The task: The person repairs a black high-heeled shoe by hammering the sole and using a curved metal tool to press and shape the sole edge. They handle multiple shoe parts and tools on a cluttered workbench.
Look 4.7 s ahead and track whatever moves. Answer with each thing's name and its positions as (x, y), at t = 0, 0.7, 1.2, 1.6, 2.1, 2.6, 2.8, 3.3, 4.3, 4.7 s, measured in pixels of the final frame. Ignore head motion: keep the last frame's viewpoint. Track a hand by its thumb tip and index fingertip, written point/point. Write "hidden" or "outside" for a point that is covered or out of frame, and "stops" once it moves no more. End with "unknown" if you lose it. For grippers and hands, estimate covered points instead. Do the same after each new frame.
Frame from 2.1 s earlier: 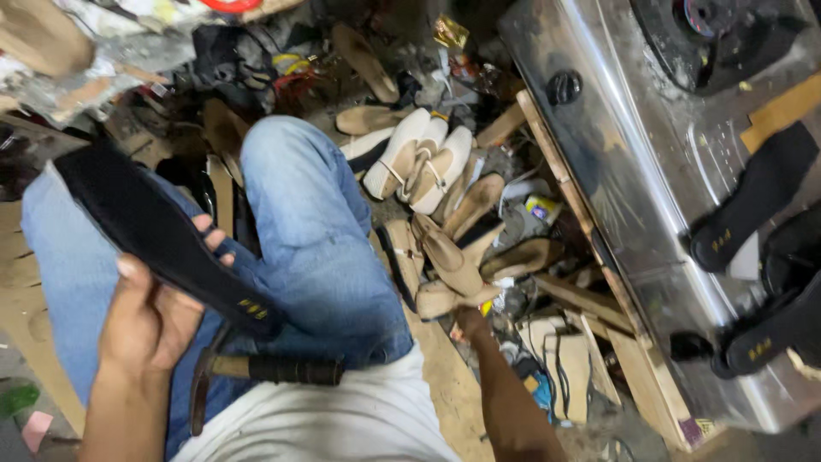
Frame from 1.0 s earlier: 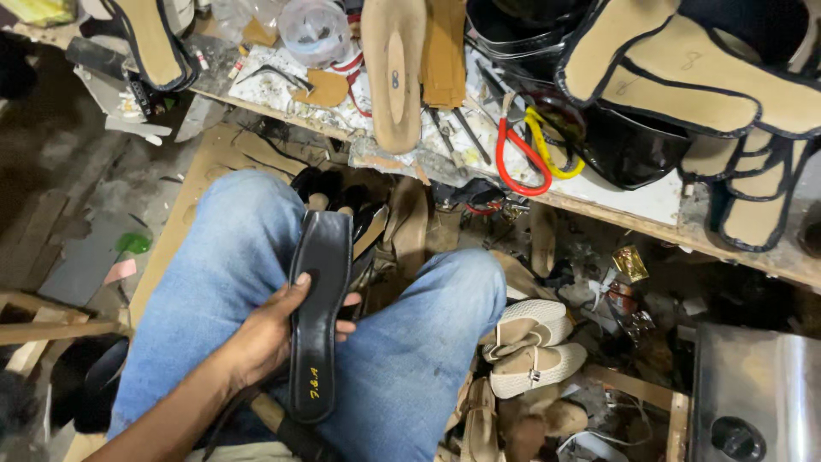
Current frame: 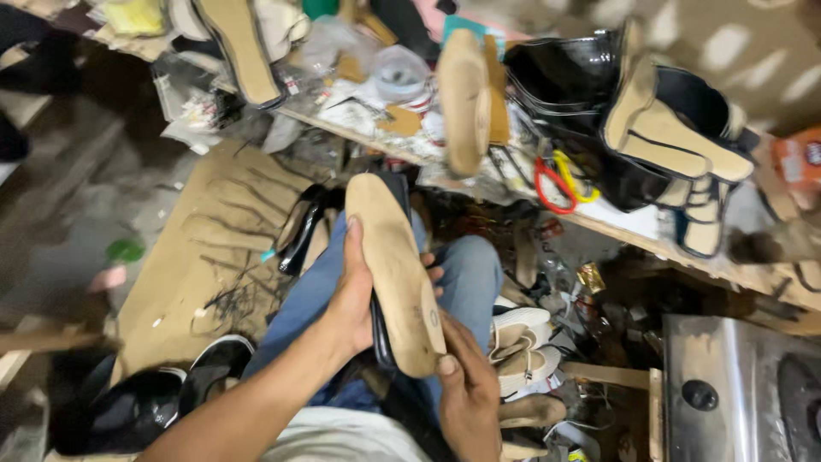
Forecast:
black insole with yellow lettering and tan underside: (387, 269) (386, 264) (368, 234) (367, 232) (354, 231) (353, 231) (353, 231) (332, 238) (336, 201) (347, 205)
darker wooden shoe last: (395, 273) (410, 275) (546, 159) (527, 133) (528, 147) stops
pale wooden shoe last marked 8: (464, 100) (464, 100) (464, 100) (464, 100) (469, 96) (542, 313) (550, 426) (513, 434) hidden hidden
left hand: (350, 222)/(433, 251) (371, 225)/(421, 241) (341, 197)/(401, 216) (347, 198)/(403, 217) (336, 201)/(390, 218) (332, 204)/(386, 224) (335, 206)/(383, 223) (297, 197)/(355, 212) (305, 179)/(354, 201) unknown
right hand: (444, 356)/(441, 317) (412, 327)/(427, 296) (544, 201)/(571, 172) (536, 161)/(561, 127) (479, 104)/(493, 91) (596, 326)/(591, 308) (567, 430)/(581, 426) (512, 434)/(517, 434) (389, 224)/(394, 233) (393, 223)/(399, 233)

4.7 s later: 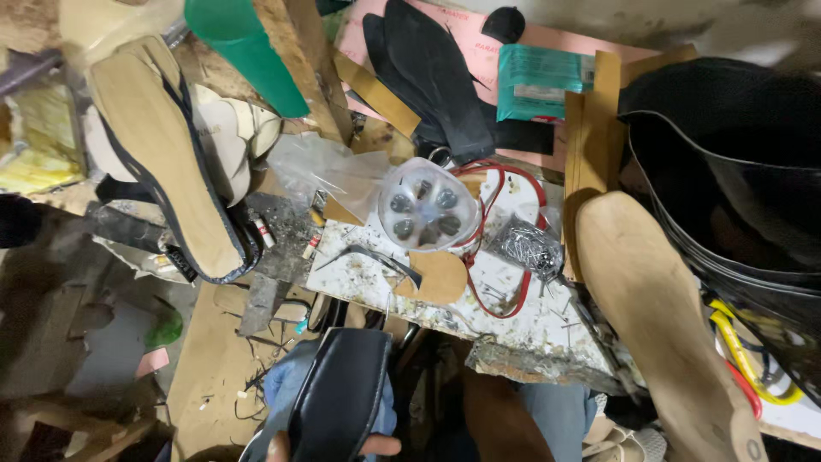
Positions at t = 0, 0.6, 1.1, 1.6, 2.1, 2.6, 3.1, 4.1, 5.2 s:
black insole with yellow lettering and tan underside: (351, 461) outside outside outside outside outside outside outside outside
tan wooden shoe last: hidden (504, 440) outside outside outside outside outside outside outside
right hand: (441, 295)/(450, 302) (536, 437)/(521, 421) outside outside outside outside outside (557, 347)/(555, 327) outside

